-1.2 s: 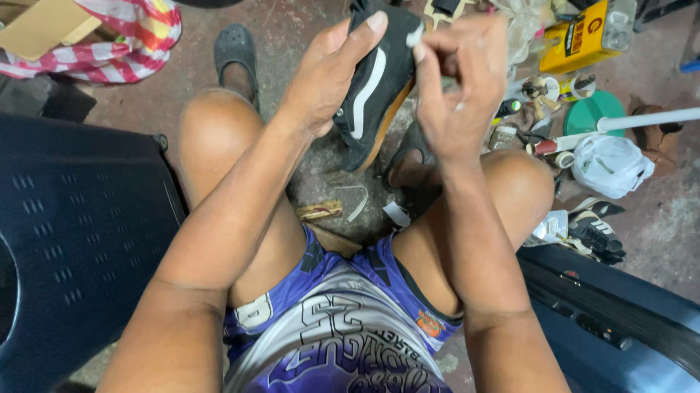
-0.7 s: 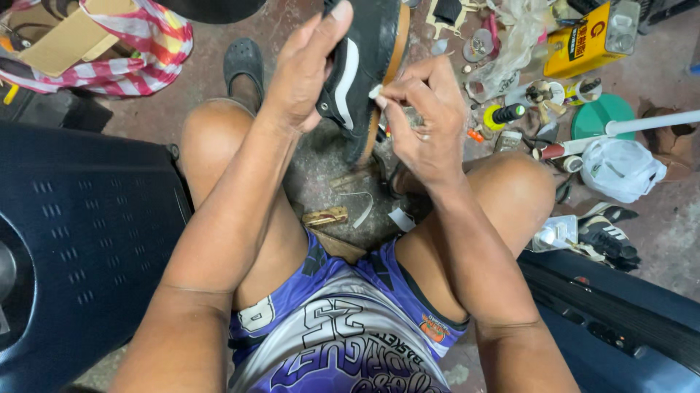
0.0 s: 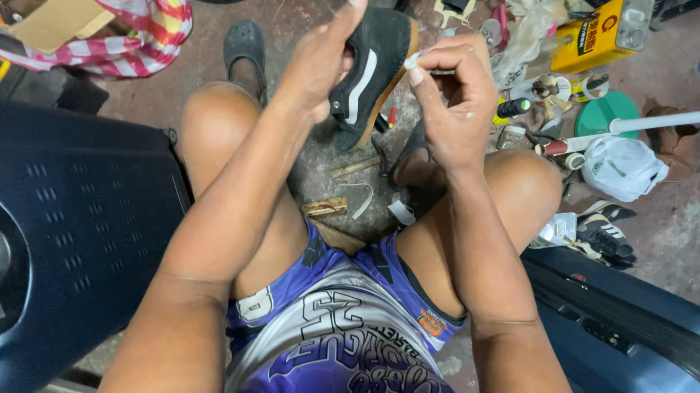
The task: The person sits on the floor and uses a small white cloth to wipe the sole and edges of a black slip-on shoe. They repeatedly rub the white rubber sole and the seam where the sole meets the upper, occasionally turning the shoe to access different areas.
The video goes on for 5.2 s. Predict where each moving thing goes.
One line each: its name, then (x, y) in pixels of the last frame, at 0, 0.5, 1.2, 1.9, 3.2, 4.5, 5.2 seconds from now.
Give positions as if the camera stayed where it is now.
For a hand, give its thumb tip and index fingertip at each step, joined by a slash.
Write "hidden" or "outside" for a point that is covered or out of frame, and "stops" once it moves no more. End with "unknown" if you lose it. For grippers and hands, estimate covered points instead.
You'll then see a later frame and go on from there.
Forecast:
black sneaker with white stripe and gum sole: (372, 74) (374, 76) (371, 70) (373, 71) (374, 61) (370, 50) (366, 61)
small white cloth wad: (411, 62) (401, 66) (393, 67) (399, 53) (395, 71) (393, 82) (379, 76)
left hand: (353, 11)/(369, 40) (374, 31)/(390, 41) (354, 8)/(375, 26) (363, 31)/(378, 47) (366, 40)/(386, 43) (350, 20)/(364, 5) (354, 18)/(366, 30)
right hand: (411, 74)/(420, 70) (409, 67)/(415, 63) (401, 69)/(404, 65) (407, 57)/(410, 51) (405, 72)/(412, 67) (403, 88)/(409, 85) (389, 71)/(390, 69)

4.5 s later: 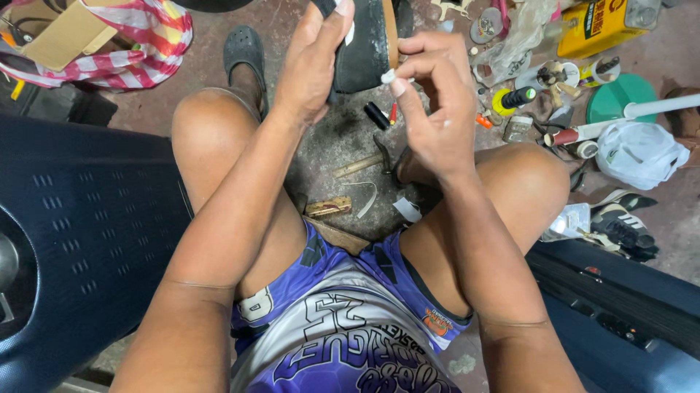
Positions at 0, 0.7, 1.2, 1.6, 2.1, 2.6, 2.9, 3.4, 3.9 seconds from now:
black sneaker with white stripe and gum sole: (364, 44) (361, 55) (355, 53) (362, 51) (369, 61) (385, 69) (387, 75) (368, 61) (354, 64)
small white cloth wad: (388, 76) (373, 71) (364, 62) (376, 55) (382, 72) (419, 21) (420, 26) (367, 108) (371, 95)
left hand: (341, 14)/outside (346, 11)/(360, 24) (335, 15)/(353, 24) (330, 6)/(355, 15) (357, 35)/(374, 37) (370, 59)/(383, 54) (369, 63)/(382, 57) (350, 33)/(370, 36) (333, 28)/(356, 27)
right hand: (399, 82)/(404, 79) (382, 66)/(384, 64) (379, 72)/(381, 64) (390, 62)/(395, 56) (392, 66)/(398, 63) (432, 33)/(441, 37) (435, 34)/(442, 37) (383, 109)/(385, 102) (382, 91)/(380, 86)

